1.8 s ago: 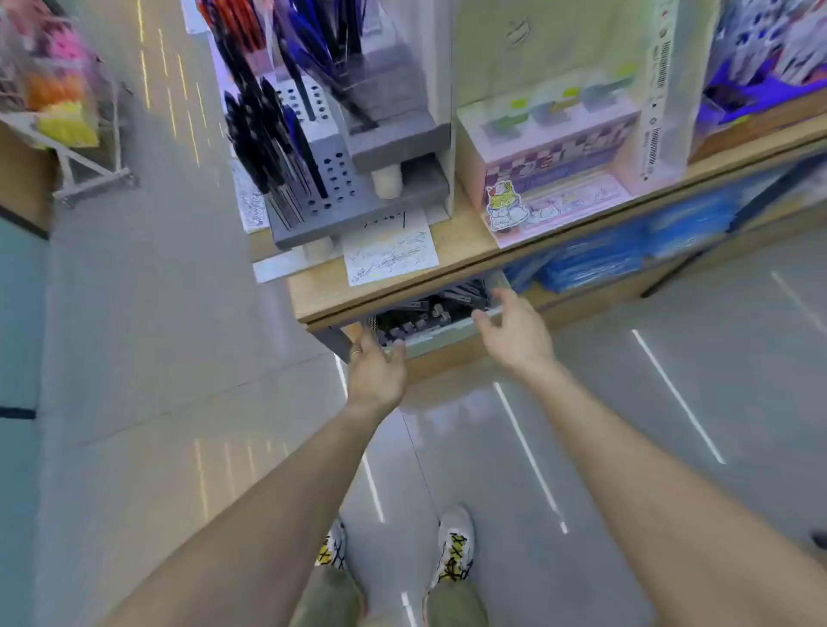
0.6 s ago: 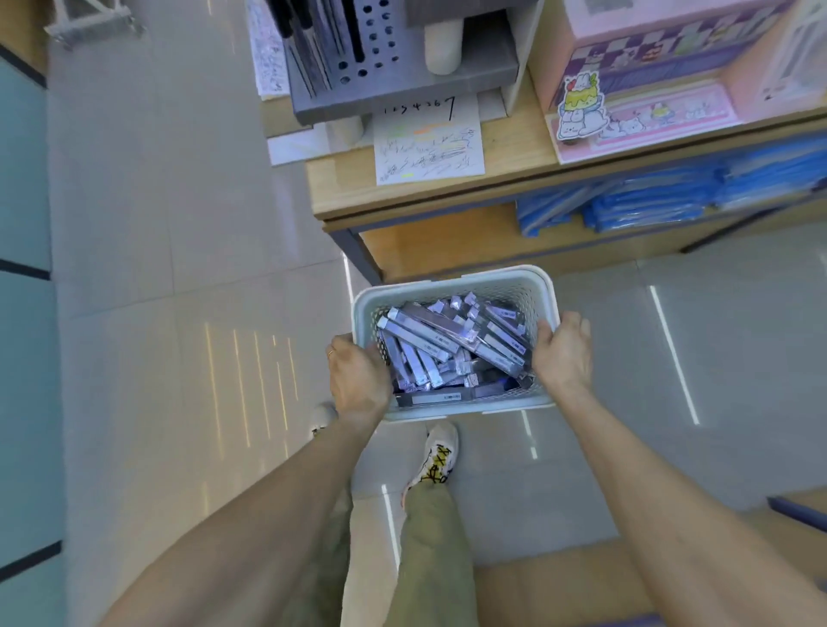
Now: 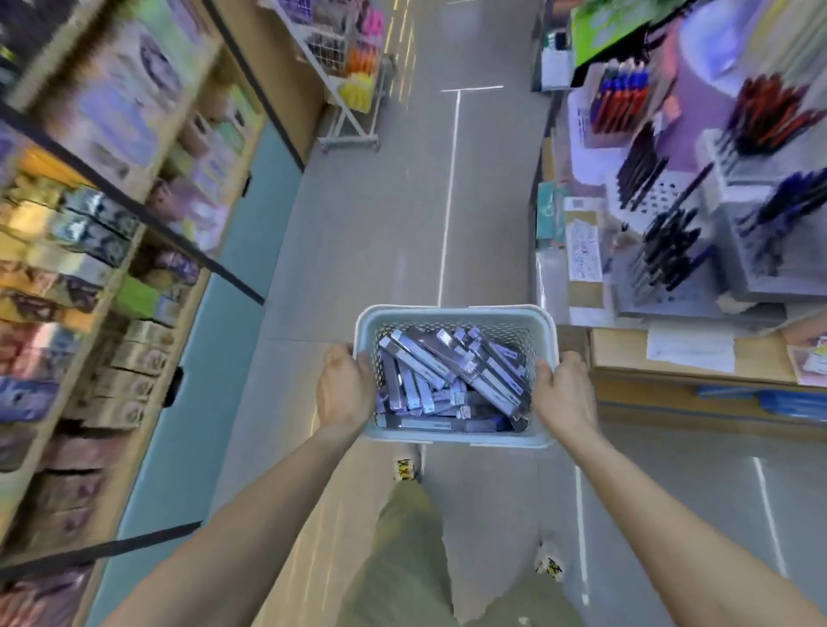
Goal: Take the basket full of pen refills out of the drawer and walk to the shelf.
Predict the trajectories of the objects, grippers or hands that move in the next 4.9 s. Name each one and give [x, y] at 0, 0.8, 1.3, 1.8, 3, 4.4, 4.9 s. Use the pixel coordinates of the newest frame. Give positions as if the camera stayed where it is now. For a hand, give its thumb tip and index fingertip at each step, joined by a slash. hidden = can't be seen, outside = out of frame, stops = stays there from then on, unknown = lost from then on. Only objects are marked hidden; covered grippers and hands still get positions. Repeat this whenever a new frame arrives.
pale blue plastic basket of refills: [456, 376] [392, 107] outside outside outside [749, 61] [689, 131]
left hand: [358, 351]/[355, 356] [321, 84]/[319, 93] outside outside outside [804, 59]/[805, 64] [731, 129]/[735, 136]
right hand: [546, 360]/[558, 365] [459, 87]/[465, 98] outside outside outside [707, 66]/[695, 70] [652, 133]/[644, 138]

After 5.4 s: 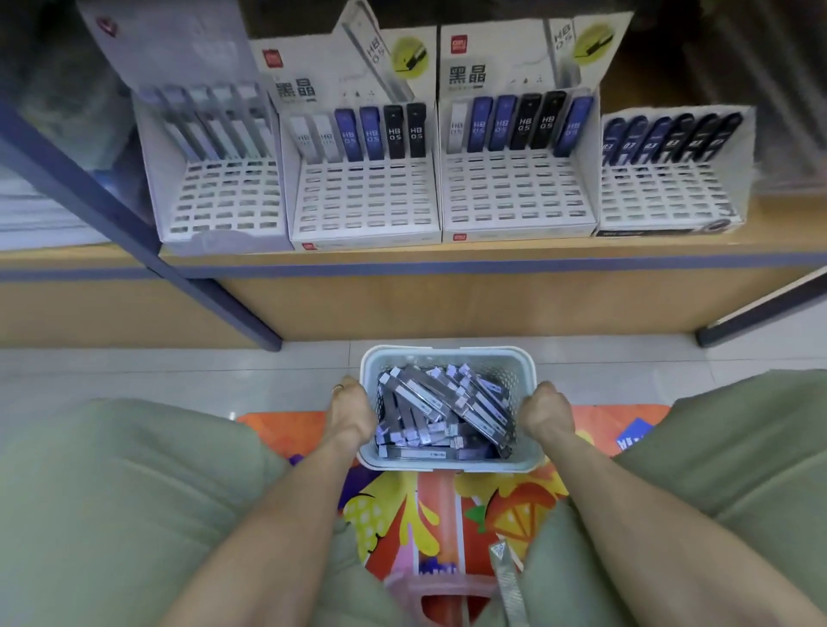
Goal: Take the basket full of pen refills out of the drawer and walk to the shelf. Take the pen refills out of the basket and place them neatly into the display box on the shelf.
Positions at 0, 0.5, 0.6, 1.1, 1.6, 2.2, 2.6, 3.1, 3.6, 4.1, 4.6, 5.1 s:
pale blue plastic basket of refills: [447, 408] [311, 352] stops
clear refill case with pink cap: hidden hidden hidden hidden hidden [445, 385] [418, 362] [175, 127] [159, 139] [150, 78] [161, 99] [196, 108]
clear refill case with green cap: hidden hidden hidden hidden hidden [411, 393] [403, 344] [186, 160] [176, 184] [186, 194] [192, 191] [177, 174]
clear refill case with purple cap: hidden hidden hidden hidden hidden [416, 417] [397, 377] [216, 237] [195, 250] [218, 235] [223, 233] [209, 238]
clear refill case with green cap: hidden hidden hidden hidden hidden [406, 396] [393, 350] [194, 174] [183, 193] [187, 193] [191, 192] [179, 194]
left hand: [359, 408]/[353, 393] [406, 404]/[398, 377] [413, 409]/[403, 390] [423, 389]/[399, 393] [425, 390]/[411, 385] [416, 385]/[415, 390] [409, 339]/[406, 342] [250, 145]/[250, 175] [243, 193]/[235, 199] [208, 192]/[231, 186] [212, 187]/[226, 187] [192, 170]/[218, 184]
right hand: [534, 402]/[542, 400] [481, 408]/[488, 389] [467, 415]/[474, 394] [436, 393]/[436, 381] [435, 410]/[434, 392] [440, 401]/[445, 390] [439, 358]/[429, 351] [251, 153]/[265, 160] [220, 159]/[235, 150] [229, 87]/[224, 50] [235, 114]/[218, 84] [260, 109]/[247, 88]

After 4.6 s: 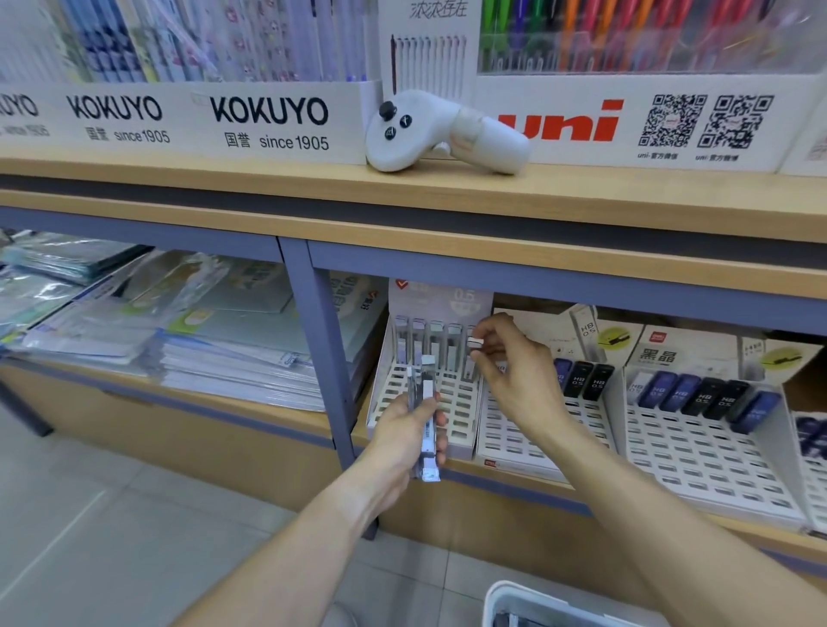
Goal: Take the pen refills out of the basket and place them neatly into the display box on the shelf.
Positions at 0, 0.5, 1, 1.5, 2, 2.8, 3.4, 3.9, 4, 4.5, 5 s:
clear refill case with green cap: [428, 403] [429, 392] [439, 380] [447, 341] [435, 346] stops
clear refill case with purple cap: [429, 437] [423, 442] [418, 446] [409, 440] [414, 435] [424, 420] [450, 383] [443, 394] [443, 394] [416, 337] [400, 339]
clear refill case with green cap: [415, 398] [412, 401] [410, 403] [396, 408] [396, 403] [406, 405] [409, 398] [405, 400] [405, 401] [387, 405] [389, 413]
left hand: [434, 399]/[441, 399] [431, 387]/[440, 398] [442, 387]/[440, 401] [403, 406]/[421, 405] [417, 393]/[421, 393] [431, 390]/[427, 385] [443, 397]/[438, 383] [437, 397]/[434, 395] [438, 397]/[434, 397] [390, 394]/[408, 391] [383, 402]/[386, 389]
right hand: [476, 354]/[476, 336] [484, 349]/[480, 334] [448, 353]/[459, 333] [460, 327]/[468, 315] [443, 330]/[442, 318] [432, 364]/[433, 356] [456, 393]/[450, 393] [459, 364]/[468, 350] [453, 363]/[463, 337] [434, 322]/[432, 303] [411, 329]/[404, 310]

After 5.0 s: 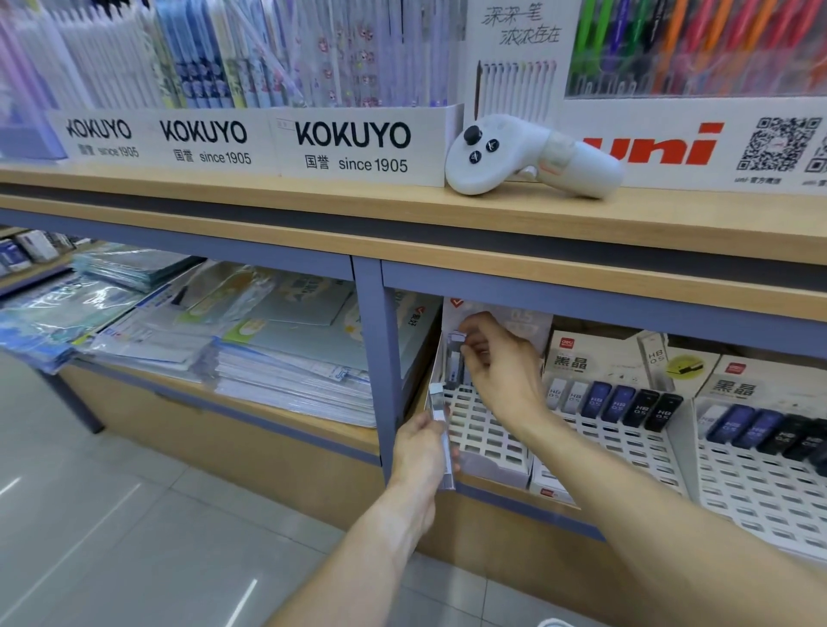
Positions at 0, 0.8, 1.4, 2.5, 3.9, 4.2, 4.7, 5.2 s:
clear refill case with green cap: [442, 433] [441, 422] [442, 423] [509, 371] stops
left hand: [436, 421]/[437, 408] [440, 423]/[437, 403] [440, 426]/[437, 407] [484, 430]/[491, 412] [573, 508]/[580, 485] outside outside outside
right hand: [468, 349]/[462, 329] [469, 355]/[451, 339] [476, 365]/[451, 332] [520, 366]/[521, 347] [614, 557]/[617, 523] outside outside outside

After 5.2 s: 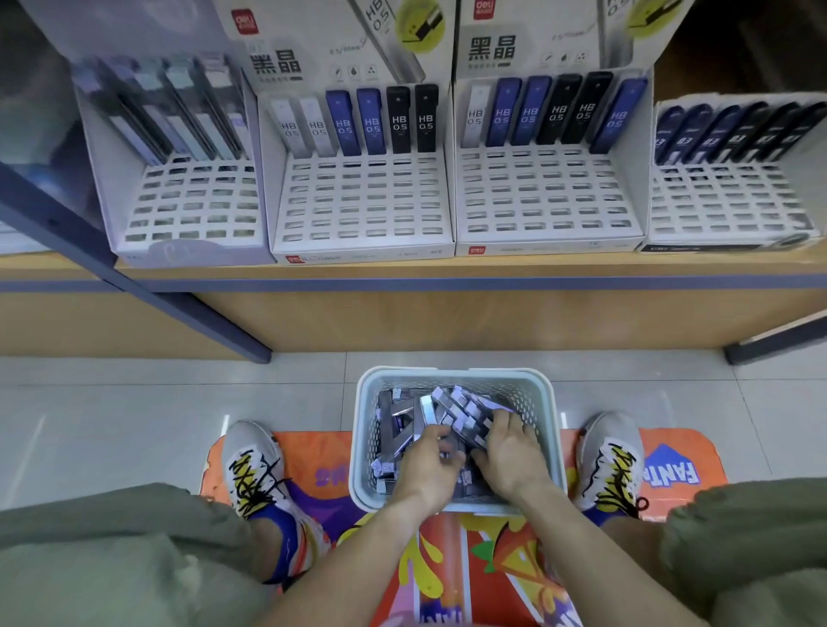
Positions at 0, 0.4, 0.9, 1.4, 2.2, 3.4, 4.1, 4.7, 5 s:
clear refill case with lilac cap: hidden hidden [487, 402] [452, 347] [109, 127] [66, 93] [44, 78] stops
clear refill case with purple cap: hidden hidden [482, 406] [440, 357] [46, 122] [82, 214] [70, 193] outside outside
clear refill case with lilac cap: hidden hidden [479, 409] [431, 364] [95, 161] [107, 240] [85, 227] [80, 226] [75, 217]
clear refill case with green cap: hidden hidden hidden [438, 360] [121, 166] [109, 212] [87, 185] [99, 206] [96, 199]
left hand: [457, 449]/[447, 428] [458, 449]/[447, 431] [485, 439]/[462, 398] [450, 383]/[454, 375] [155, 181]/[177, 176] [130, 226]/[153, 227] [118, 208]/[144, 208] [115, 228]/[136, 230] [111, 220]/[134, 223]
right hand: [475, 444]/[496, 420] [481, 445]/[495, 435] [466, 407]/[473, 406] [451, 348]/[434, 363] [119, 84]/outside [100, 82]/[66, 44] [102, 142]/[104, 105] [61, 69]/[28, 36] [55, 75]/[23, 47]

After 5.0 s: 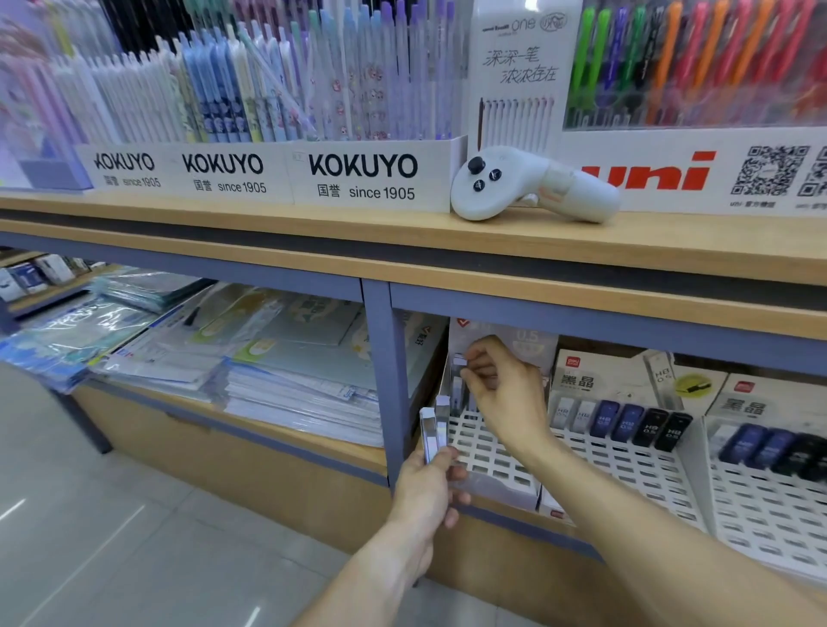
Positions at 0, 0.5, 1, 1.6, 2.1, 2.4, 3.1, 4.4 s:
clear refill case with lilac cap: [429, 442] [430, 445] [485, 404] [482, 391] [472, 393] stops
clear refill case with green cap: [442, 433] [443, 436] [445, 460] [445, 455] [454, 450] [464, 441] [506, 392] [492, 395]
left hand: [448, 450]/[457, 453] [447, 451]/[457, 454] [447, 455]/[467, 459] [448, 456]/[470, 444] [457, 450]/[457, 436] [469, 450]/[467, 432] [476, 452]/[479, 429] [475, 447]/[482, 432]
right hand: [467, 371]/[467, 360] [468, 386]/[457, 369] [495, 376]/[506, 361] [490, 377]/[493, 363] [478, 386]/[472, 370] [486, 395]/[485, 374] [518, 383]/[522, 365] [506, 398]/[497, 372]

